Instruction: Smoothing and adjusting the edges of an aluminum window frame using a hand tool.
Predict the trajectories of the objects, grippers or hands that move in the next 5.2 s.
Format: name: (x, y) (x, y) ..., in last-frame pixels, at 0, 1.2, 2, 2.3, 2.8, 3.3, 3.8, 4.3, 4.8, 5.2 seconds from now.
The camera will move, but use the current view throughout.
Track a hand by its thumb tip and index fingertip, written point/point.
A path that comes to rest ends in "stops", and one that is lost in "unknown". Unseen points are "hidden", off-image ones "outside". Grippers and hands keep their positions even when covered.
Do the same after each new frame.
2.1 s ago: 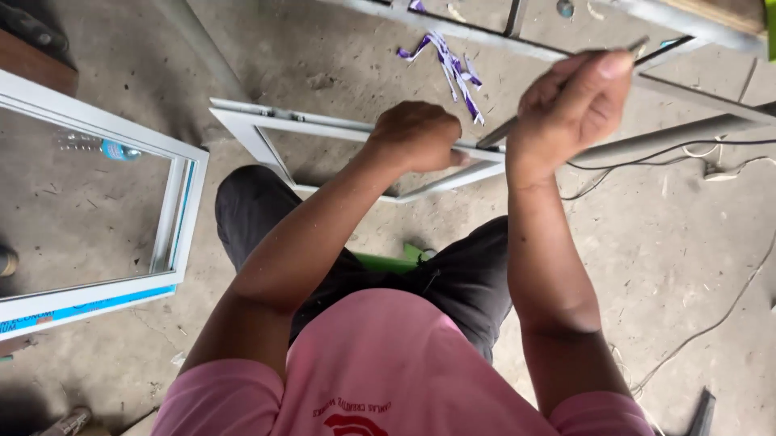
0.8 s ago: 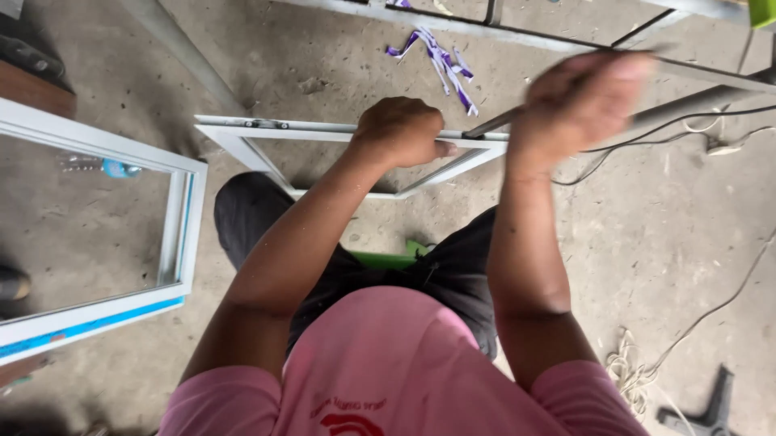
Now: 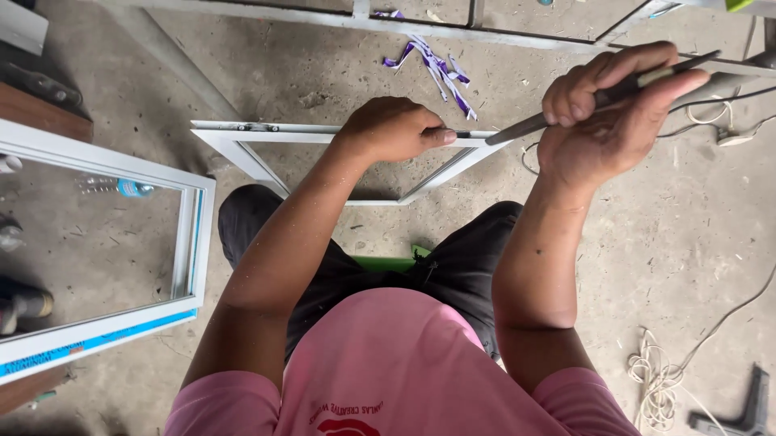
white aluminum window sash frame: (346, 155) (360, 180) (366, 225) (368, 218) (365, 210) (358, 216) (353, 208) (359, 204) (377, 200) (384, 194)
metal hand file: (603, 98) (502, 185) (513, 270) (513, 263) (511, 259) (522, 253) (522, 252) (512, 252) (511, 247) (509, 246)
left hand: (454, 138)/(435, 141) (452, 187)/(427, 170) (415, 257)/(410, 248) (461, 250)/(436, 230) (464, 241)/(436, 223) (420, 231)/(418, 220) (214, 221)/(219, 200) (451, 242)/(444, 216) (457, 233)/(459, 221) (464, 219)/(459, 218)
right hand: (690, 88)/(609, 80) (476, 183)/(487, 173) (476, 261)/(484, 244) (478, 252)/(487, 236) (474, 250)/(485, 235) (488, 244)/(494, 230) (485, 241)/(493, 229) (483, 243)/(489, 227) (477, 236)/(487, 222) (477, 232)/(487, 219)

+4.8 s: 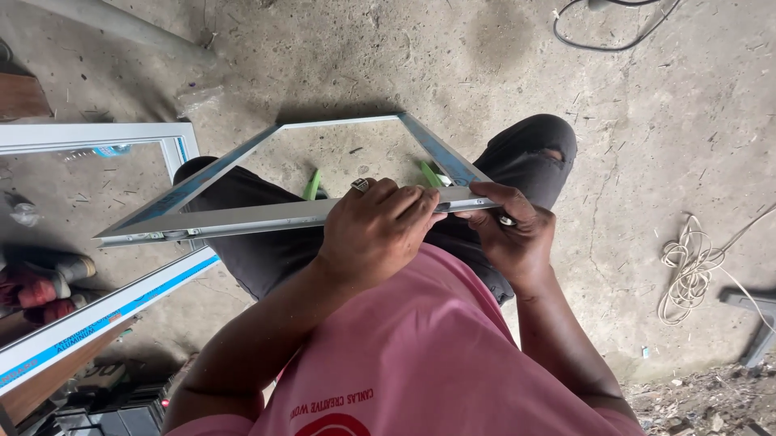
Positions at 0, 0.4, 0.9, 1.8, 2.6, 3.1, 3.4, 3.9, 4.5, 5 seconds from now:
white aluminum window sash frame: (325, 182) (326, 181) (327, 181) (310, 176) (297, 167) (288, 163) (285, 158) (284, 158) (283, 140) (287, 143)
metal hand file: (504, 219) (503, 218) (503, 221) (503, 205) (611, 235) (561, 209) (529, 217) (629, 161) (532, 97) (588, 64)
left hand: (432, 212)/(433, 198) (430, 212)/(424, 210) (438, 186)/(413, 198) (456, 174)/(416, 183) (382, 185)/(371, 158) (425, 174)/(402, 155) (428, 167)/(402, 152) (427, 136)/(393, 129) (431, 120)/(402, 108) (427, 107)/(393, 103)
right hand: (461, 206)/(473, 187) (461, 202)/(473, 183) (459, 205)/(472, 186) (457, 190)/(473, 168) (603, 204)/(608, 212) (672, 209)/(558, 218) (570, 198)/(528, 208) (774, 109)/(735, 44) (568, 19)/(537, 79) outside/(655, 43)

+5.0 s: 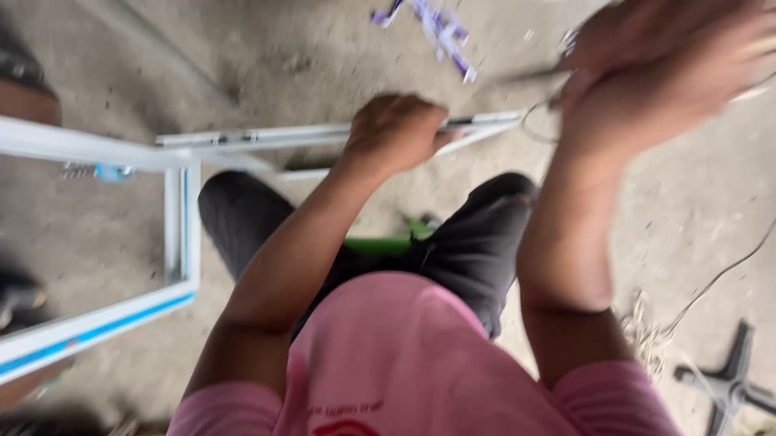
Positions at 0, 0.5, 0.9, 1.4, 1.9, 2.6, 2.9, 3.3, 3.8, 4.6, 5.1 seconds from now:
white aluminum window sash frame: (339, 143) (330, 144) (342, 133) stops
metal hand file: (606, 68) (531, 83) (600, 61) (530, 57) (564, 48) (589, 43) (548, 61) (559, 29) (521, 32) (556, 28) (558, 33)
left hand: (461, 126)/(431, 123) (462, 127)/(435, 123) (461, 122)/(433, 118) (465, 120)/(436, 117) (464, 122)/(433, 118) (461, 126)/(430, 116) (462, 126)/(430, 118) (463, 122)/(428, 116) (462, 125)/(428, 118) (451, 119)/(462, 96) (454, 116)/(458, 98)
right hand: (731, 4)/(645, 58) (570, 27)/(520, 69) outside/(598, 59) (533, 7)/(510, 57) outside/(556, 46) outside/(589, 45) (562, 21)/(528, 65) outside outside/(532, 8) outside/(558, 17) outside/(554, 17)

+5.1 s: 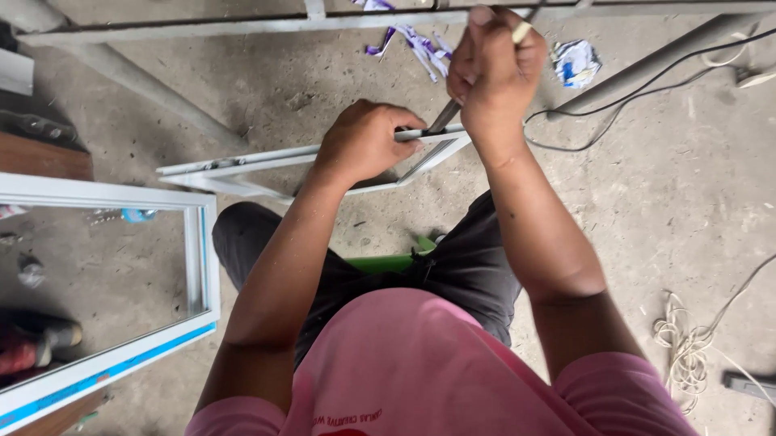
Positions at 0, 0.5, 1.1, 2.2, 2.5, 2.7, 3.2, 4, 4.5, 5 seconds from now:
white aluminum window sash frame: (320, 165) (319, 159) (317, 161) (319, 159) (320, 158) (316, 158) (320, 162) (312, 158) (321, 157) (325, 192)
metal hand file: (486, 67) (495, 64) (483, 67) (492, 63) (500, 57) (478, 60) (480, 58) (480, 66) (521, 59) (669, 169)
left hand: (423, 144)/(425, 127) (418, 142)/(420, 124) (418, 140)/(419, 121) (418, 141)/(418, 125) (419, 143)/(420, 126) (419, 142)/(419, 128) (418, 142)/(415, 128) (417, 140)/(415, 127) (418, 145)/(418, 130) (417, 184)/(442, 165)
right hand: (489, 16)/(482, 53) outside/(495, 48) (503, 5)/(479, 44) outside/(513, 48) (498, 11)/(478, 39) (471, 13)/(459, 43) outside/(473, 41) (481, 8)/(466, 43) (513, 14)/(500, 62) outside/(735, 164)

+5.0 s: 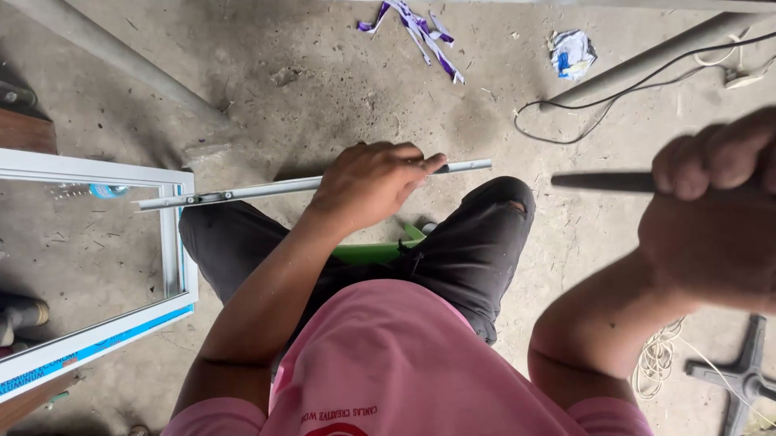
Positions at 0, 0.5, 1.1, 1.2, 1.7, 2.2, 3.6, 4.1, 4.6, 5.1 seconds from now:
white aluminum window sash frame: (315, 184) (324, 186) (309, 150) (303, 150) (301, 151) (299, 154) (300, 152) (304, 149) (299, 159) (303, 152)
metal hand file: (685, 183) (605, 222) (542, 145) (532, 142) (467, 145) (486, 128) (495, 123) (507, 126) (498, 134) (526, 137)
left hand: (413, 180)/(441, 161) (449, 182)/(434, 182) (434, 156)/(392, 134) (437, 154)/(389, 135) (439, 156)/(388, 145) stops
right hand: outside/(754, 183) (629, 214)/(630, 211) (673, 187)/(532, 163) (655, 170)/(517, 159) (549, 149)/(486, 146) (568, 122)/(481, 158) (561, 110)/(475, 147) (609, 142)/(500, 162) (599, 131)/(494, 157) (616, 133)/(511, 158)

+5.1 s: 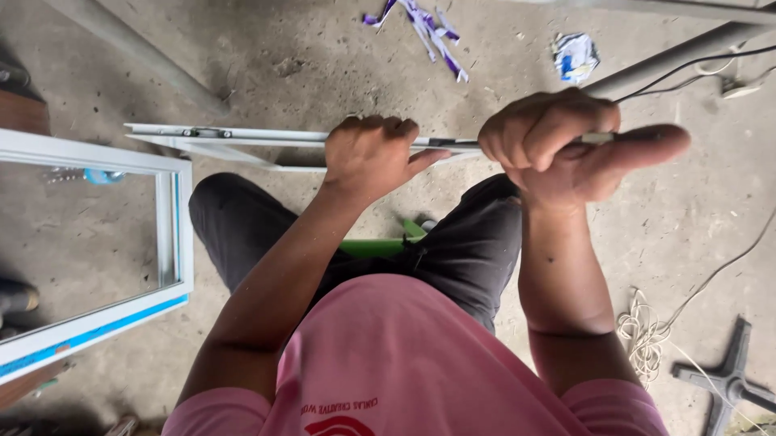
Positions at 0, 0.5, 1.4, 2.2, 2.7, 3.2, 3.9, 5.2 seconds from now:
metal hand file: (548, 140) (541, 122) (493, 133) (544, 142) (516, 138) (536, 135) (523, 130) (507, 138)
right hand: (643, 140)/(530, 161) (656, 133)/(520, 160) (558, 144)/(492, 169) (644, 151)/(519, 175) (607, 137)/(503, 171) (632, 137)/(517, 164) (605, 134)/(498, 161) (600, 135)/(501, 160)

